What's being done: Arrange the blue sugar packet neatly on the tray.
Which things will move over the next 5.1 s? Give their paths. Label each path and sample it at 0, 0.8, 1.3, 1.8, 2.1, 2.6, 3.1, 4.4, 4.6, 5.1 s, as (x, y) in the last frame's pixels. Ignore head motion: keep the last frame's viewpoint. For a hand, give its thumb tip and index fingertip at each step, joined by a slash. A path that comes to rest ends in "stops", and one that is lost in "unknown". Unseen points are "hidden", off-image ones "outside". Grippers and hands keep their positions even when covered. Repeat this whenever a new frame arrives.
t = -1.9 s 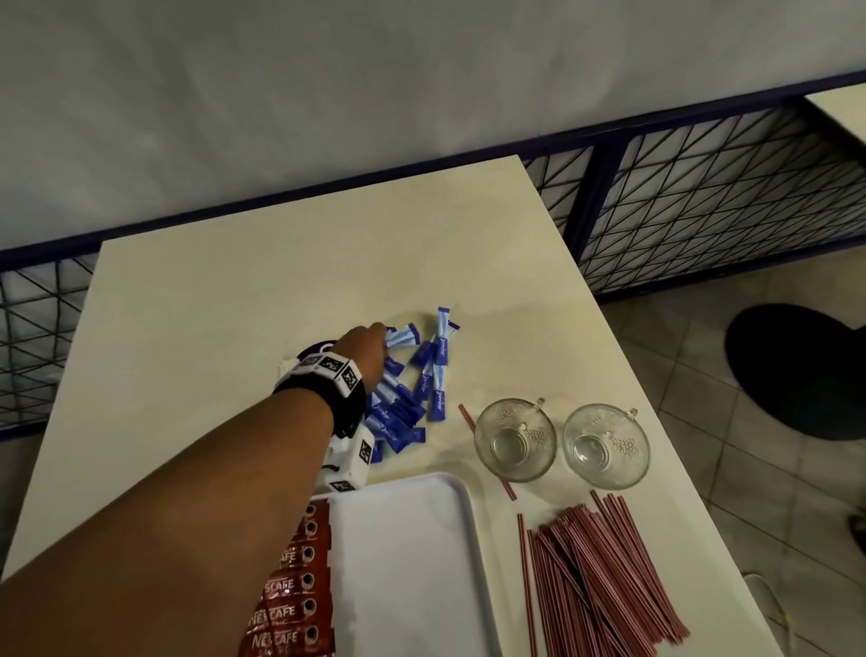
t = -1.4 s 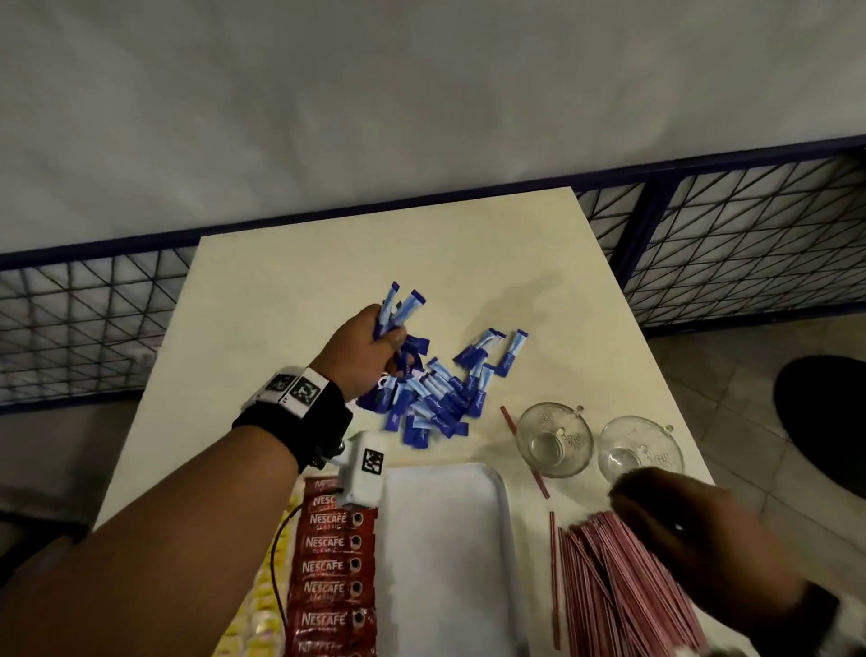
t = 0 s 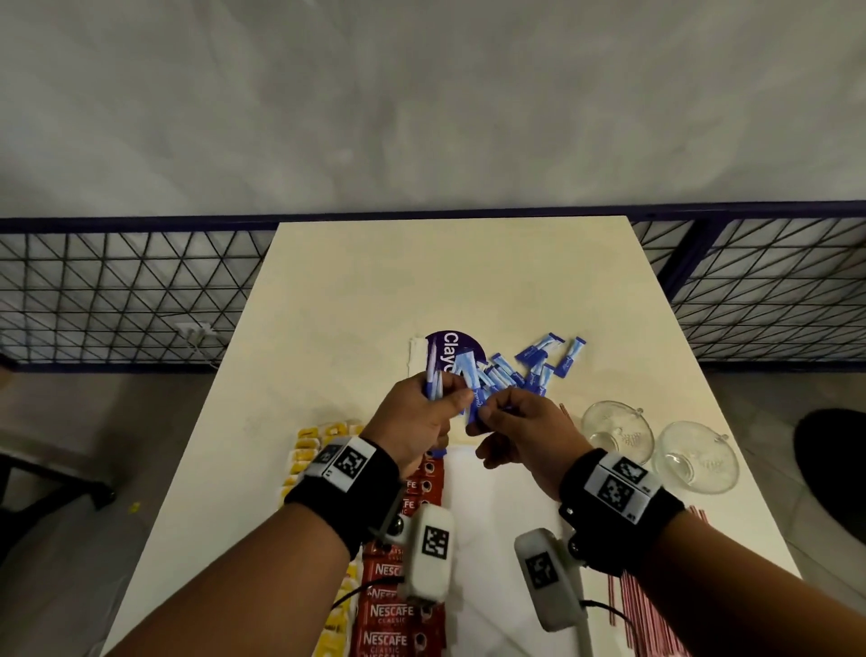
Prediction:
small bunch of blue sugar packets: (444, 375) (402, 398) (375, 422) (405, 453) (397, 436) (386, 438) (378, 449) (412, 439) (410, 439) (441, 460)
blue sugar packet: (470, 383) (484, 468) (467, 459) stops
blue sugar packet: hidden hidden hidden (426, 447) (452, 437) (472, 480) (471, 471) stops
left hand: (467, 393)/(465, 396) (413, 415)/(410, 423) (388, 438)/(381, 450) (405, 453)/(396, 464) (415, 449)/(402, 451) (410, 441)/(405, 455) (402, 452)/(392, 465) (388, 442)/(403, 441) (383, 443)/(399, 443) (422, 457)/(420, 465)
right hand: (480, 411)/(479, 416) (514, 461)/(510, 468) (486, 448)/(501, 462) (446, 413)/(447, 438) (485, 426)/(483, 436) (495, 469)/(503, 483) (482, 459)/(508, 480) (487, 474)/(500, 502) (485, 472)/(505, 504) (461, 435)/(470, 456)

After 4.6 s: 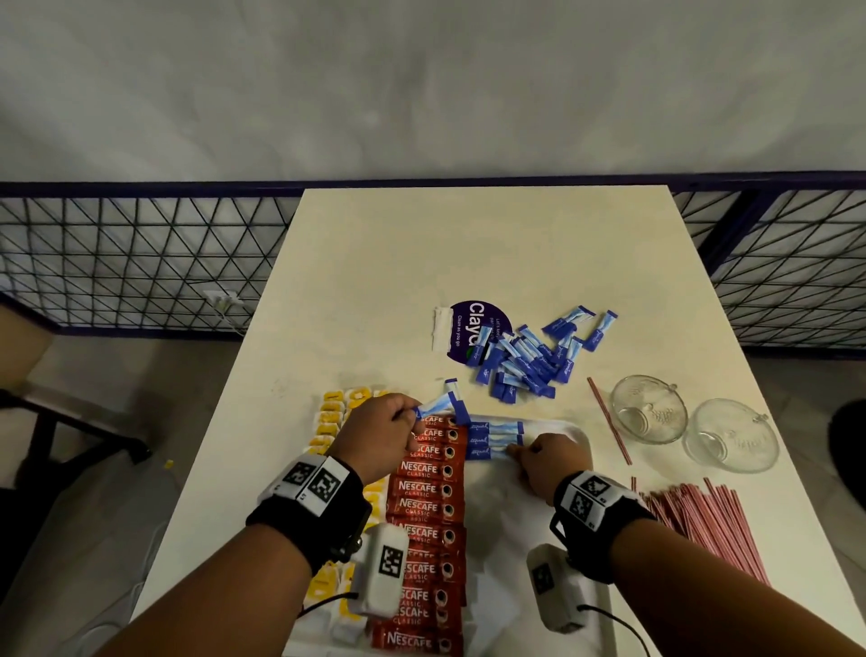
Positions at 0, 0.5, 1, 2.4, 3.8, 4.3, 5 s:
small bunch of blue sugar packets: (434, 405) (466, 427) (495, 453) (495, 468) stops
large bunch of blue sugar packets: hidden hidden hidden hidden hidden (470, 365) (447, 423)
blue sugar packet: hidden hidden hidden hidden hidden (495, 381) (486, 428)
left hand: (409, 407)/(424, 408) (448, 422)/(445, 430) (478, 440)/(473, 451) unknown
right hand: (508, 441)/(528, 474) (488, 402)/(496, 423) (519, 450)/(521, 461) unknown

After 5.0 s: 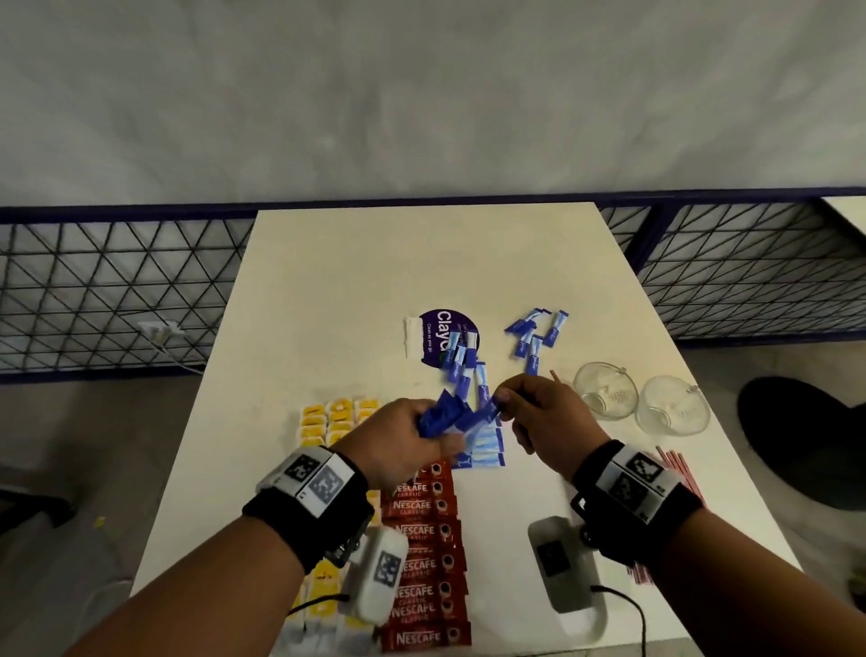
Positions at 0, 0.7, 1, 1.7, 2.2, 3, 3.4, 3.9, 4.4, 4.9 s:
large bunch of blue sugar packets: (442, 415) (440, 405) (378, 418) (363, 429) (423, 443) (440, 422) (457, 428) (418, 427) (384, 439) (389, 441)
blue sugar packet: (479, 415) (496, 423) (493, 483) (478, 471) stops
blue sugar packet: hidden hidden hidden hidden (446, 434) (484, 429) (490, 488) (489, 443) (481, 485) (481, 485)
left hand: (464, 428)/(463, 427) (472, 410)/(479, 417) (407, 417)/(409, 424) (389, 432)/(394, 443) (450, 464)/(441, 470) (462, 435)/(463, 433) (482, 440)/(473, 455) (438, 433)/(444, 439) (406, 442)/(409, 458) (411, 449)/(411, 463)
right hand: (501, 387)/(496, 404) (512, 418)/(512, 431) (522, 471)/(521, 483) (498, 459)/(511, 458) (452, 425)/(453, 425) (499, 423)/(497, 421) (476, 459)/(476, 425) (513, 438)/(511, 447) (501, 477)/(512, 501) (493, 473)/(519, 503)

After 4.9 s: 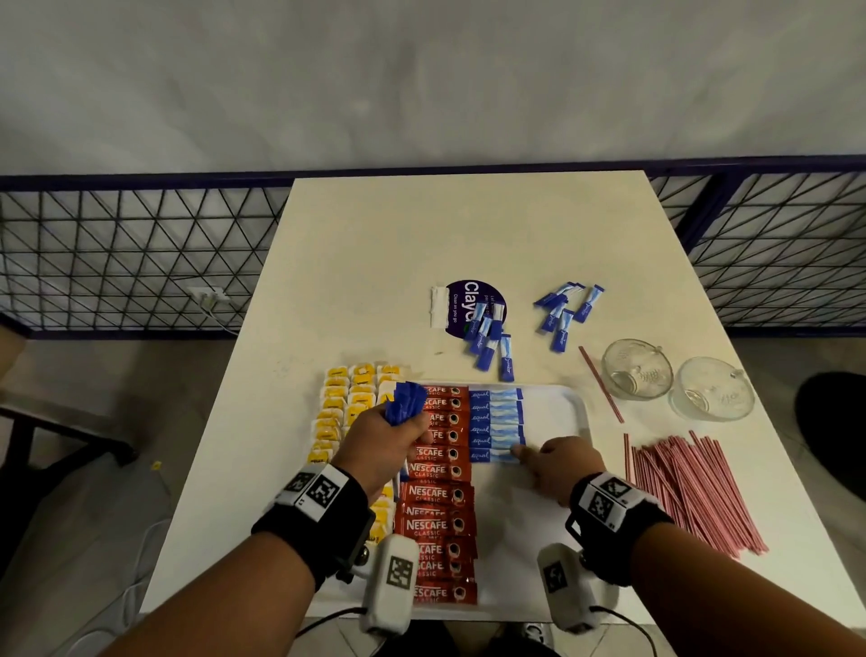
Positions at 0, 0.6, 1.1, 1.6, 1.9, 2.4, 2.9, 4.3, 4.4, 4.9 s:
large bunch of blue sugar packets: (405, 404) (453, 408) (453, 418) (436, 386) (418, 396) (387, 400) (388, 402) (450, 403) (444, 403) (404, 406)
blue sugar packet: hidden (495, 426) (503, 444) (492, 445) (488, 418) (499, 473) stops
blue sugar packet: hidden hidden hidden hidden hidden hidden hidden (497, 426) (497, 427) (502, 495)
left hand: (426, 413)/(426, 426) (477, 424)/(477, 429) (478, 422)/(491, 429) (466, 399)/(466, 406) (456, 399)/(457, 408) (415, 403)/(416, 409) (413, 406)/(419, 418) (479, 419)/(487, 425) (476, 418)/(484, 423) (429, 413)/(431, 416)
right hand: (510, 444)/(534, 476) (508, 414)/(509, 431) (534, 431)/(521, 427) (503, 433)/(508, 427) (512, 419)/(507, 421) (534, 465)/(527, 474) (522, 458)/(528, 464) (510, 423)/(511, 432) (515, 421)/(517, 432) (537, 489)/(537, 495)

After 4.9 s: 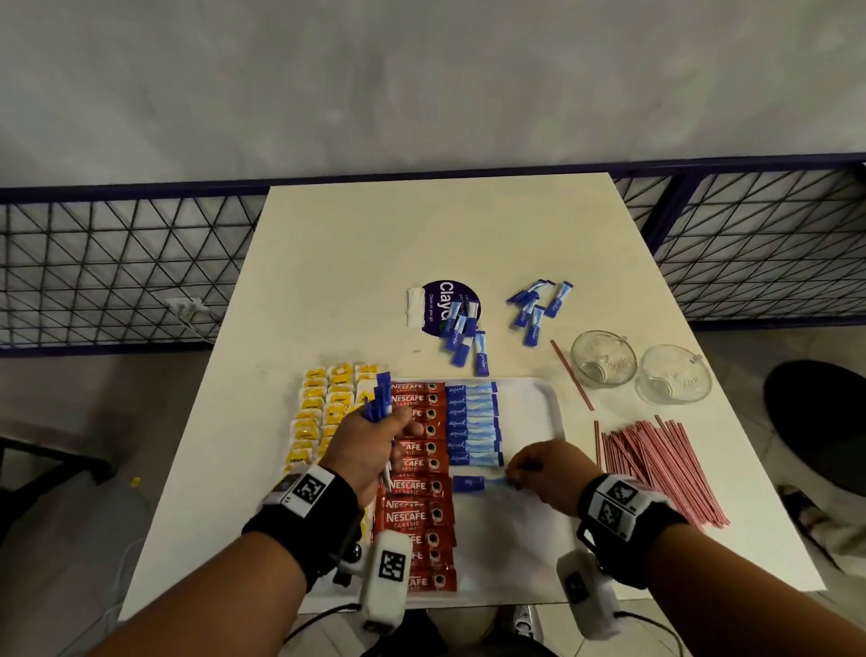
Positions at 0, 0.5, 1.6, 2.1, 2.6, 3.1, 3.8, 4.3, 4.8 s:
large bunch of blue sugar packets: (380, 401) (377, 410) (445, 428) (412, 426) (387, 437) (394, 453) (465, 494) (417, 465) (376, 465)
blue sugar packet: hidden hidden (494, 482) (495, 452) (479, 483) stops
blue sugar packet: hidden hidden hidden hidden hidden hidden (500, 502) (489, 460) (483, 504)
left hand: (405, 406)/(407, 410) (401, 414)/(404, 413) (473, 436)/(469, 440) (437, 432)/(443, 439) (410, 441)/(412, 450) (421, 467)/(405, 474) (508, 511)/(496, 512) (453, 452)/(461, 462) (407, 458)/(412, 472)
right hand: (512, 476)/(511, 481) (501, 461)/(505, 460) (478, 436)/(484, 449) (518, 450)/(521, 462) (500, 478)/(515, 496) (464, 436)/(482, 477) (489, 452)/(494, 469) (511, 454)/(517, 469) (515, 502)/(524, 521)

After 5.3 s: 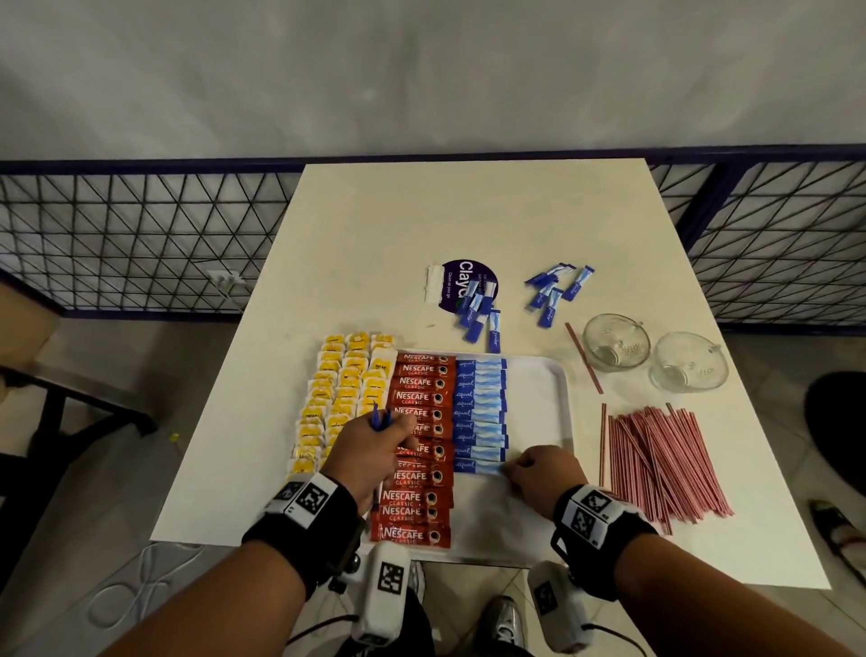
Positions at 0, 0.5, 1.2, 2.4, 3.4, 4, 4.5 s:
large bunch of blue sugar packets: (380, 420) (393, 431) (430, 430) (407, 421) (423, 437) (463, 441) hidden
blue sugar packet: hidden hidden (484, 442) (491, 472) (487, 483) stops
blue sugar packet: hidden hidden hidden hidden hidden (472, 443) (483, 480)
left hand: (410, 414)/(412, 431) (424, 432)/(414, 456) (464, 439)/(459, 455) (440, 413)/(441, 443) (453, 446)/(444, 448) (484, 455)/(473, 420) (491, 457)/(492, 465)
right hand: (504, 463)/(517, 482) (502, 441)/(527, 471) (491, 432)/(494, 445) (521, 471)/(524, 490) (472, 438)/(486, 472) (477, 431)/(481, 445) (483, 426)/(487, 438)

